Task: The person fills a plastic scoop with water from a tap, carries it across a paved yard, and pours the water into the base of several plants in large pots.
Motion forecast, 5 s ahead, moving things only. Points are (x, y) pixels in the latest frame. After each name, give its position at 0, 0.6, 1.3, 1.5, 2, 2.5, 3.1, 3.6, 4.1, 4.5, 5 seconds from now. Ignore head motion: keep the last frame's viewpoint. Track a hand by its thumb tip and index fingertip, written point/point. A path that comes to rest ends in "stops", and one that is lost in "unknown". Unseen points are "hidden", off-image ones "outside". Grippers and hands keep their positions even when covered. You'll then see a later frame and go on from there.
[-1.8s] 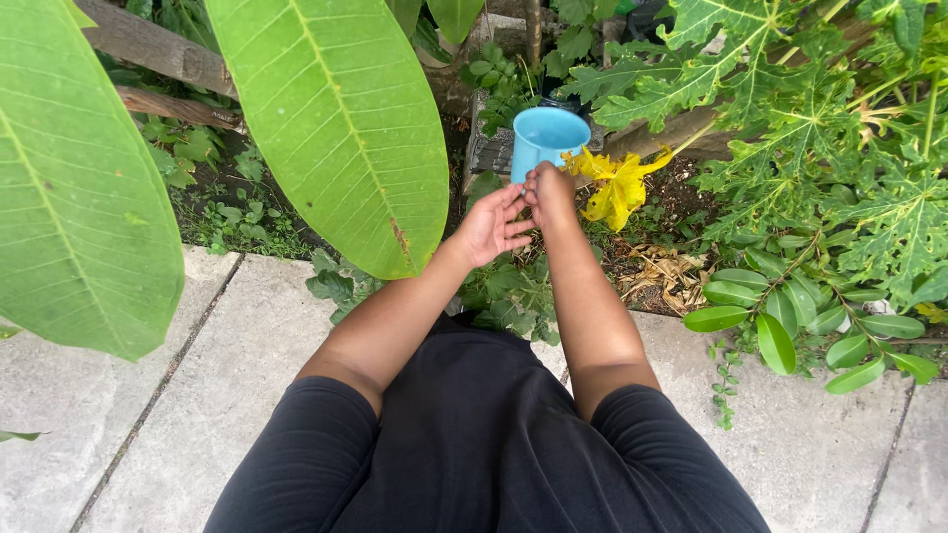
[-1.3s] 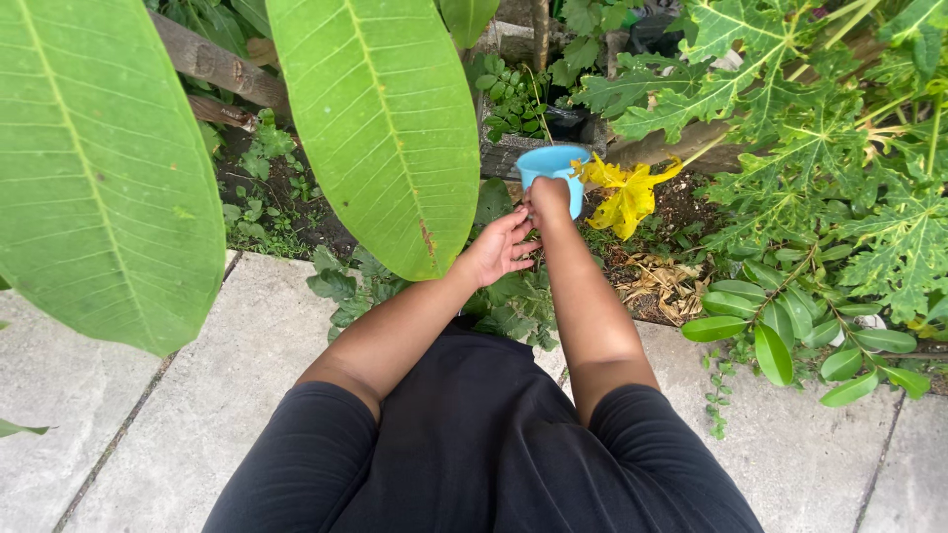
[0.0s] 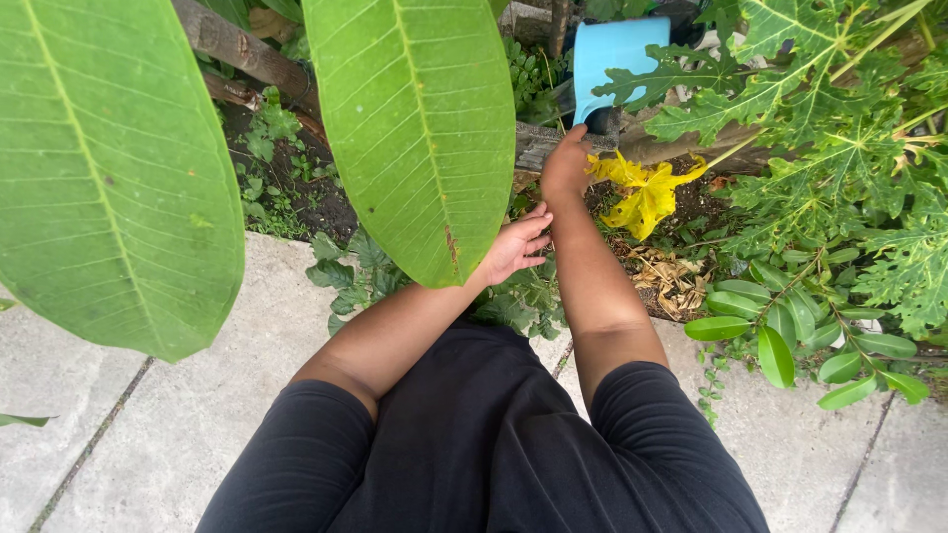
light blue plastic scoop: (615, 62) (510, 185) (331, 301) (300, 335) (206, 415) outside outside outside outside outside outside
left hand: (549, 216)/(542, 203) (454, 248)/(467, 240) (379, 325)/(392, 327) (360, 346)/(370, 335) (298, 402)/(294, 380) outside outside outside outside outside outside
right hand: (568, 148)/(578, 136) (495, 247)/(500, 238) (401, 339)/(401, 324) (381, 360)/(377, 346) (319, 433)/(289, 401) outside outside outside outside outside outside

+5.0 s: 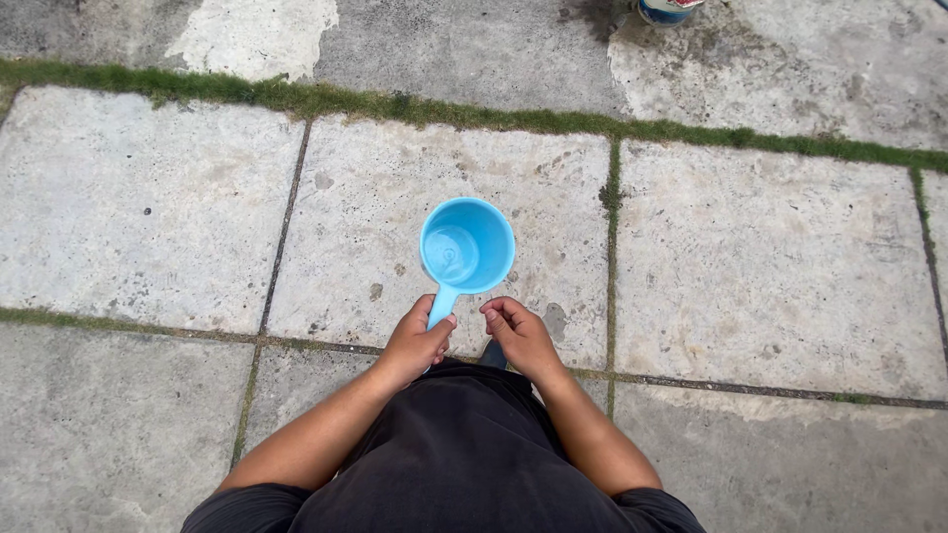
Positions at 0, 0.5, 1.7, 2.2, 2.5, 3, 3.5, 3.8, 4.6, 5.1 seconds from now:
light blue plastic scoop: (467, 250) (555, 181) outside outside outside outside outside outside outside outside
left hand: (454, 317)/(453, 308) (537, 226)/(537, 227) outside outside outside outside outside outside outside outside
right hand: (486, 314)/(480, 314) (540, 229)/(538, 229) outside outside outside outside outside outside outside outside

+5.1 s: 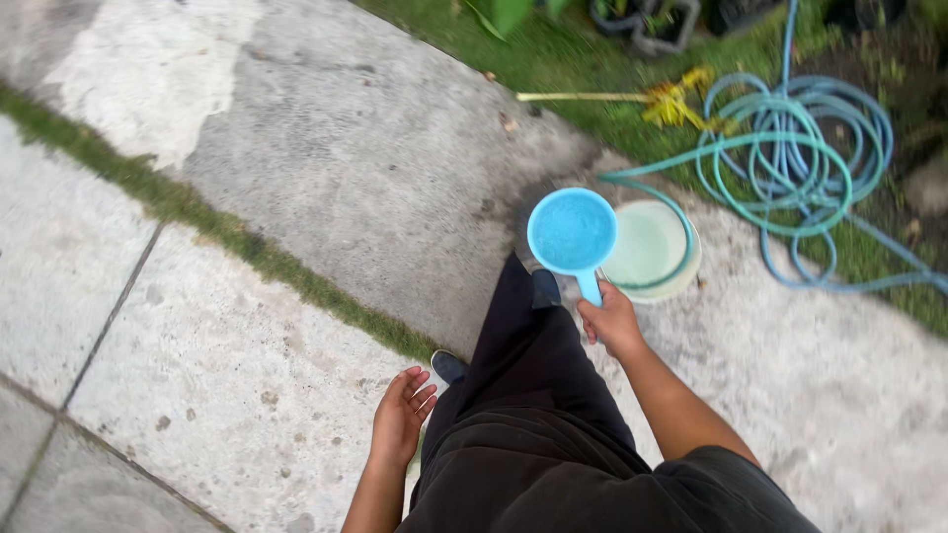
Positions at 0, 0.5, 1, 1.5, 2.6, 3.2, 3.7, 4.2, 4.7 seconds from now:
light blue plastic scoop: (572, 235) (259, 359) (77, 490) outside outside outside outside outside outside
left hand: (400, 378)/(417, 372) (276, 475)/(294, 457) (144, 509)/(170, 495) outside outside outside outside outside outside
right hand: (579, 303)/(580, 297) (329, 396)/(329, 388) (142, 471)/(143, 466) outside outside outside outside outside outside

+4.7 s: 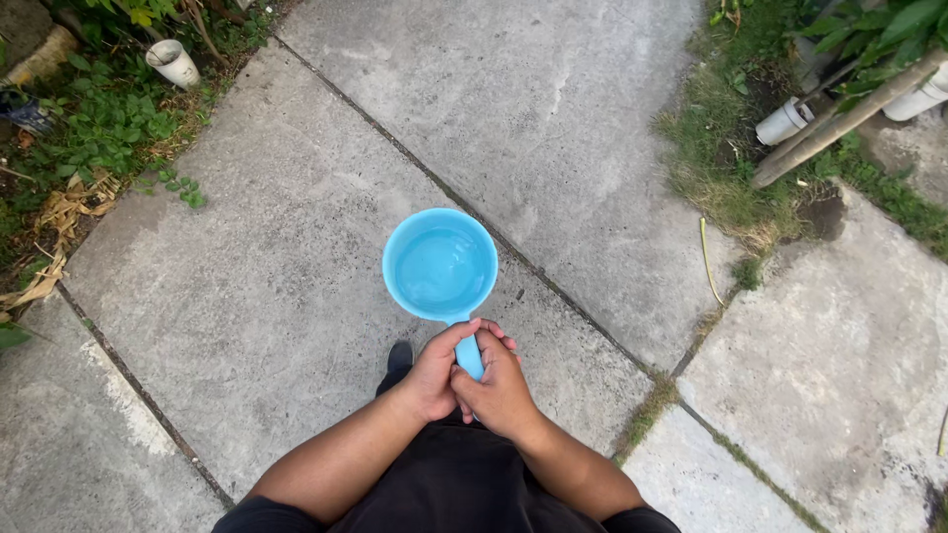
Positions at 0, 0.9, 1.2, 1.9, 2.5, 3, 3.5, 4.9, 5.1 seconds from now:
light blue plastic scoop: (441, 269) outside outside outside outside outside outside outside outside
left hand: (473, 321)/(494, 334) outside/(467, 6) outside outside outside outside outside outside outside
right hand: (453, 368)/(453, 345) (437, 13)/(438, 3) outside outside outside outside outside outside outside

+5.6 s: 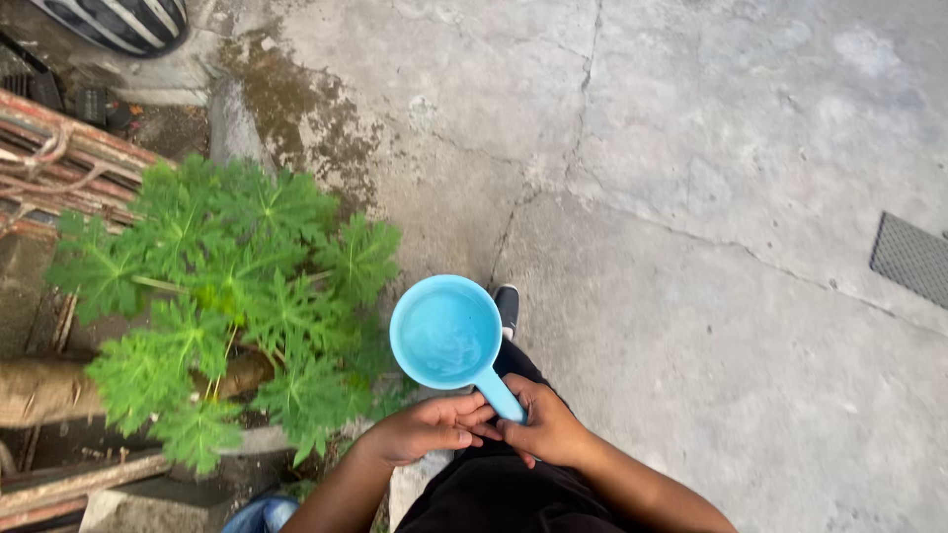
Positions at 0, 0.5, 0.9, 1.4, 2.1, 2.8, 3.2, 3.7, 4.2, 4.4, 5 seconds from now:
light blue plastic scoop: (447, 335) (445, 112) (405, 12) outside outside outside outside outside outside outside outside
left hand: (468, 440)/(499, 392) (477, 159)/(499, 155) (431, 43)/(453, 42) outside outside outside outside outside outside outside outside
right hand: (503, 428)/(490, 406) (510, 164)/(489, 154) (458, 48)/(445, 45) outside outside outside outside outside outside outside outside

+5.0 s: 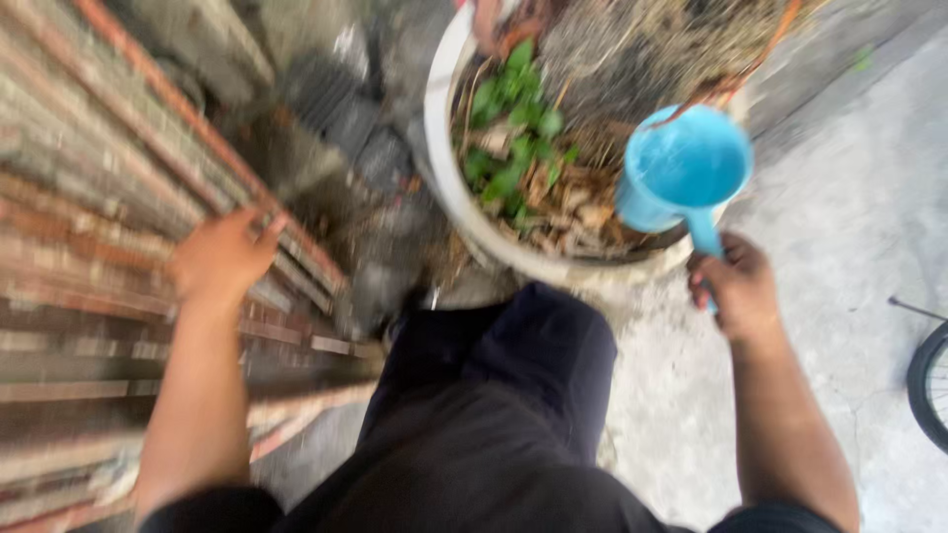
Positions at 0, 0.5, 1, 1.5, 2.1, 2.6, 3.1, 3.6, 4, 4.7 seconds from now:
light blue plastic scoop: (684, 170) (643, 194) (641, 211) (641, 205) (648, 210) (641, 219) (648, 214) (657, 216) (668, 211) (698, 198)
left hand: (285, 224)/(265, 214) (266, 245)/(260, 235) (490, 283)/(504, 261) (605, 299)/(615, 255) (600, 299)/(612, 259) (588, 305)/(606, 261) (594, 300)/(611, 256) (591, 298)/(618, 254) (590, 289)/(621, 243) (594, 283)/(633, 237)
right hand: (705, 256)/(700, 249) (642, 281)/(642, 271) (621, 301)/(622, 289) (609, 292)/(615, 285) (598, 285)/(616, 281) (580, 288)/(609, 286) (586, 283)/(611, 287) (589, 281)/(610, 288) (594, 274)/(612, 280) (599, 267)/(624, 271)

